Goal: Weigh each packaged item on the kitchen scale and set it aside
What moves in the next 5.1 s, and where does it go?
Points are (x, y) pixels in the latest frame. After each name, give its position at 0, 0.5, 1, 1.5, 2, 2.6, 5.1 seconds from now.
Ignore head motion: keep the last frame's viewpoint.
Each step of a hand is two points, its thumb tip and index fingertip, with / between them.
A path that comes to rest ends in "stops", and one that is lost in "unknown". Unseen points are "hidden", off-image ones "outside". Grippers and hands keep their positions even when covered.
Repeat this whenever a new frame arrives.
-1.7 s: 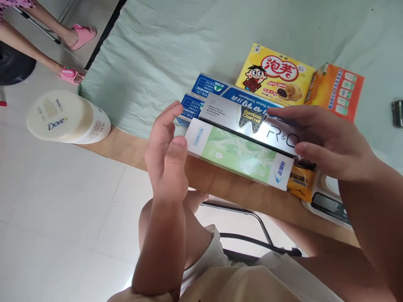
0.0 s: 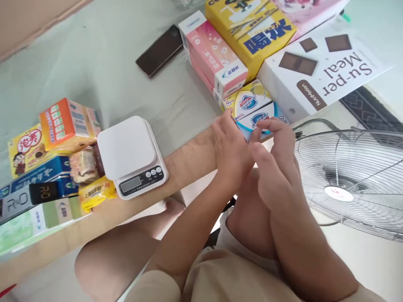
blue and white Safeguard soap box: (258, 120) (205, 151) (80, 172) (98, 164) (47, 170) outside (27, 170)
yellow and white Safeguard soap box: (246, 100) (246, 100) (246, 100) (246, 100) hidden hidden (60, 196)
left hand: (262, 127)/(235, 110) (213, 162)/(189, 138) (75, 190)/(76, 158) (90, 197)/(91, 172) (20, 234)/(23, 199) outside outside
right hand: (251, 146)/(253, 130) (212, 167)/(212, 154) (125, 173)/(124, 162) (134, 170)/(133, 141) unknown

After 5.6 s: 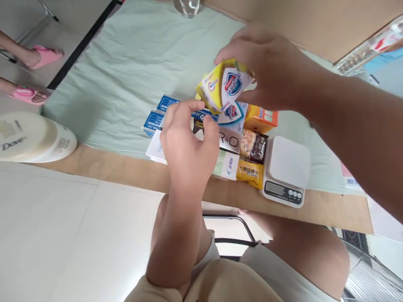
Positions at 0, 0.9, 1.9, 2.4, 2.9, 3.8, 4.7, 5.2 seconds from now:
yellow and white Safeguard soap box: (225, 85) (218, 102) stops
pink toothpaste box: (371, 152) (371, 152) (371, 152) (371, 152) (371, 152) (291, 156) (297, 158) (193, 205)
left hand: (207, 116)/(207, 107) (222, 137)/(230, 120) (305, 157)/(326, 161) (381, 191)/(383, 190) (377, 171)/(367, 162) (297, 170)/(291, 162) (310, 186)/(294, 182) (151, 183)/(153, 199)
right hand: (240, 92)/(214, 65) (246, 146)/(239, 126) (316, 180)/(325, 171) (383, 190)/(396, 185) (381, 187)/(398, 180) (307, 171)/(301, 156) (303, 201)/(333, 176) (216, 222)/(213, 202)

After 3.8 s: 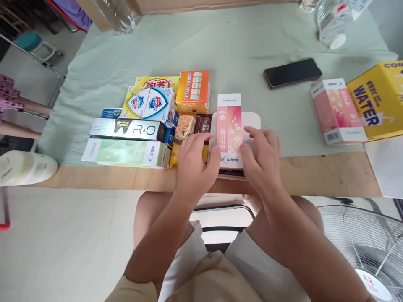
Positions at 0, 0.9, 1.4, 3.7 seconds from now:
pink toothpaste box: (230, 132) (204, 134) (130, 191) (195, 169)
left hand: (216, 147)/(216, 139) (164, 162)/(167, 161) (78, 188)/(88, 200) (342, 168)/(329, 141)
right hand: (243, 143)/(241, 129) (212, 177)/(210, 145) (155, 212)/(144, 194) (316, 147)/(318, 126)

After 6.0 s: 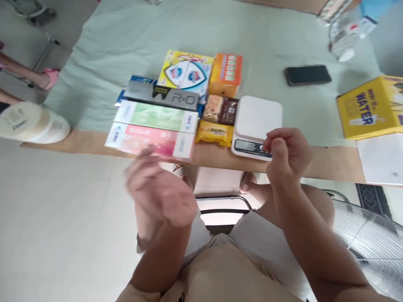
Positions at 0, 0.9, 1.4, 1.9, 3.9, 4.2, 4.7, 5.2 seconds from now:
yellow COME ON WATER box: (372, 107) (395, 101) outside (296, 100) hidden (313, 46) (285, 53) (297, 52)
left hand: (199, 140)/(196, 131) (387, 71)/(362, 73) outside/(394, 50) unknown
right hand: (271, 139)/(263, 140) (372, 126)/(377, 124) (379, 122)/(386, 121) (329, 126)/(319, 129) unknown

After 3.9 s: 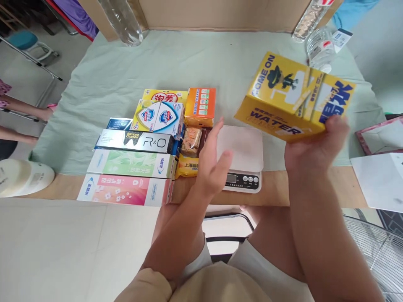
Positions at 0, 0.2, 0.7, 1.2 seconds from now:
yellow COME ON WATER box: hidden (273, 95) (249, 97) (258, 99)
left hand: (228, 156)/(226, 121) (222, 147)/(221, 118) (220, 137)/(220, 114) (227, 139)/(230, 125)

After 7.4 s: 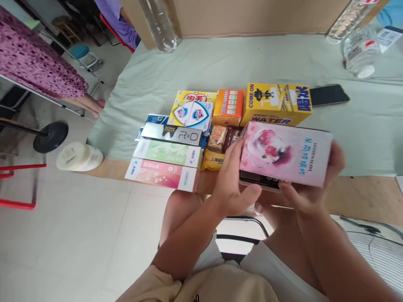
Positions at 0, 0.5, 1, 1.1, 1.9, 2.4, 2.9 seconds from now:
pink glass cup box: (285, 154) (154, 152) (74, 149) (78, 153) (121, 157) (108, 163) (108, 163)
right hand: (271, 190)/(330, 146) (175, 212)/(199, 130) (114, 173)/(78, 123) (114, 171)/(69, 128) (123, 151)/(105, 148) (174, 171)/(158, 165) (196, 186)/(188, 178)

